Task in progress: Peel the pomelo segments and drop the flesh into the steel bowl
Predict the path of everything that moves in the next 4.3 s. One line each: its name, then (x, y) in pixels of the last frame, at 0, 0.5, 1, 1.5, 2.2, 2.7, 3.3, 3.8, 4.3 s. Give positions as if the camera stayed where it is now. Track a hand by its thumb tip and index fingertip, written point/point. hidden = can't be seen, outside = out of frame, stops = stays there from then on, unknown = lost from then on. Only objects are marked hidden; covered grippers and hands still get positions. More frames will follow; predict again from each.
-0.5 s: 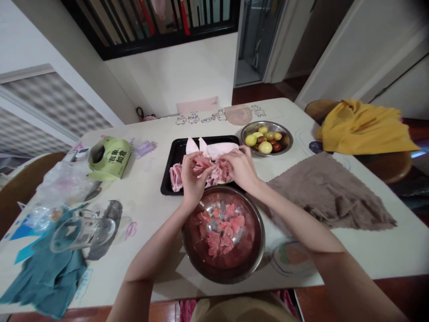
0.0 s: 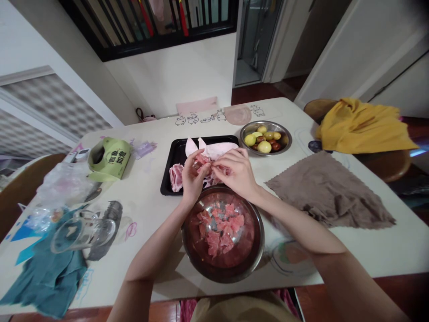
pink pomelo segment: (203, 164) (203, 165) (202, 165) (206, 168) (207, 175) (205, 169) (209, 168) (211, 171) (210, 174)
left hand: (210, 163)/(204, 151) (213, 165)/(206, 159) (210, 164)/(207, 159) (213, 168)/(216, 165) (216, 172)/(216, 176) (211, 167)/(210, 171) (222, 173)/(213, 156) (221, 172)/(216, 161) (218, 172)/(215, 167)
right hand: (212, 166)/(212, 168) (215, 162)/(214, 165) (215, 164)/(212, 164) (216, 166)/(213, 167) (217, 170)/(213, 172) (221, 159)/(220, 162) (220, 161)/(217, 163) (224, 157)/(221, 164) (223, 162)/(219, 168)

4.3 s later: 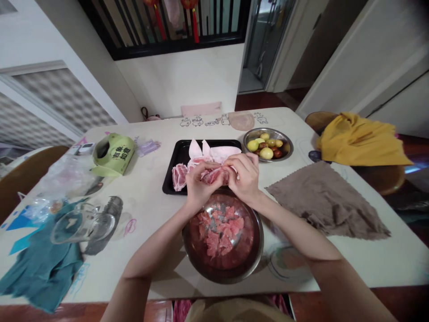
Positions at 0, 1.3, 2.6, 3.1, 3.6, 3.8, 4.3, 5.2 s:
pink pomelo segment: (214, 175) (212, 172) (210, 165) (212, 166) (211, 167) (214, 169) (212, 169) (211, 167)
left hand: (223, 174)/(220, 168) (226, 175)/(215, 169) (220, 172)/(215, 147) (226, 177)/(218, 151) (225, 173)/(221, 157) (229, 178)/(224, 162) (225, 182)/(222, 159) (222, 173)/(215, 159)
right hand: (228, 164)/(224, 169) (222, 167)/(222, 172) (222, 168)/(219, 169) (223, 167)/(224, 170) (226, 164)/(224, 171) (231, 161)/(227, 168) (241, 146)/(238, 151) (221, 170)/(213, 169)

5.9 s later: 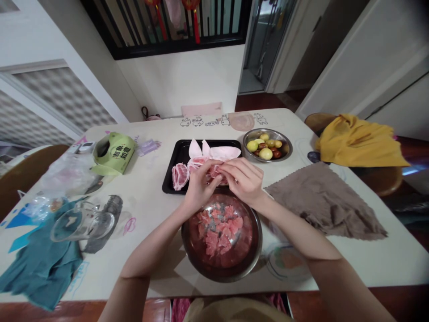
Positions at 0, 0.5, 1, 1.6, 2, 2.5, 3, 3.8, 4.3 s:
pink pomelo segment: (214, 171) (216, 171) (214, 174) (217, 178) (217, 174) (217, 176) (214, 180) (207, 176) (211, 179)
left hand: (223, 175)/(224, 165) (225, 174)/(224, 167) (221, 176)/(223, 163) (218, 177)/(226, 173) (225, 178)/(222, 171) (233, 182)/(227, 176) (227, 188)/(225, 181) (216, 180)/(213, 172) (214, 179)/(218, 175)
right hand: (224, 171)/(216, 170) (227, 168)/(225, 166) (224, 176)/(214, 173) (237, 176)/(221, 174) (236, 165)/(224, 163) (233, 168)/(219, 167) (231, 174)/(216, 173) (223, 173)/(217, 174) (228, 175)/(221, 173)

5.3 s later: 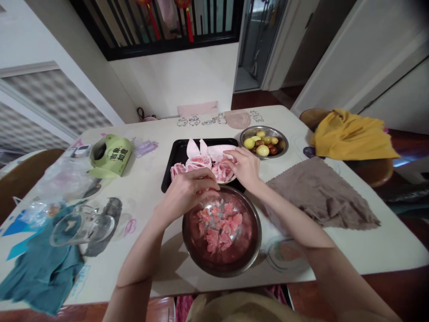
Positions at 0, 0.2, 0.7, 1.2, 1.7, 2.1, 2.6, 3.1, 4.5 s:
pink pomelo segment: (204, 186) (205, 185) (208, 175) (208, 173) (210, 171) (213, 171) (214, 172) stops
left hand: (219, 192)/(220, 192) (218, 189)/(221, 190) (219, 180)/(212, 167) (221, 178)/(211, 161) (218, 175)/(212, 150) (216, 179)/(215, 155) (217, 183)/(218, 158) (219, 185)/(220, 163) (222, 182)/(222, 160)
right hand: (226, 158)/(223, 154) (229, 159)/(221, 155) (227, 171)/(218, 166) (222, 171)/(219, 170) (226, 172)/(218, 171) (225, 177)/(216, 176) (227, 179)/(219, 181) (224, 177)/(221, 178) (229, 177)/(226, 180)

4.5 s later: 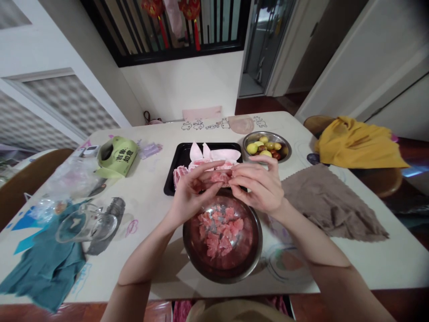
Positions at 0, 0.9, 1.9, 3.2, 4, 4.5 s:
left hand: (224, 186)/(224, 164) (221, 186)/(221, 182) (221, 176)/(217, 163) (221, 181)/(223, 166) (220, 180)/(224, 169) (220, 180)/(220, 169)
right hand: (231, 181)/(228, 184) (234, 183)/(230, 185) (233, 158)/(225, 158) (226, 178)/(225, 180) (226, 177)/(221, 177) (225, 175)/(227, 172)

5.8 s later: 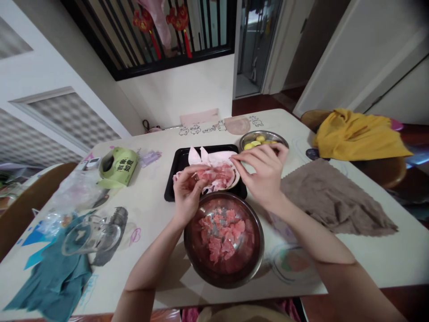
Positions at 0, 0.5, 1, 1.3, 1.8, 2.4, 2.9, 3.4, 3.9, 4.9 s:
pink pomelo segment: (208, 175) (211, 175) (212, 178) (212, 178) (213, 181) (213, 182) (214, 186) (197, 169) (213, 187) (214, 219)
left hand: (207, 177)/(206, 169) (208, 174)/(208, 159) (211, 180)/(209, 169) (209, 181)/(207, 172) (215, 185)/(211, 179) (208, 187)/(206, 191) (208, 190)/(207, 191) (196, 171)/(190, 159) (213, 185)/(217, 167) (220, 224)/(218, 212)
right hand: (235, 157)/(233, 161) (225, 164)/(223, 167) (226, 176)/(223, 179) (229, 177)/(228, 182) (226, 178)/(225, 182) (226, 185)/(226, 188) (227, 188)/(224, 192) (227, 173)/(219, 175) (226, 176)/(215, 171) (225, 217)/(223, 215)

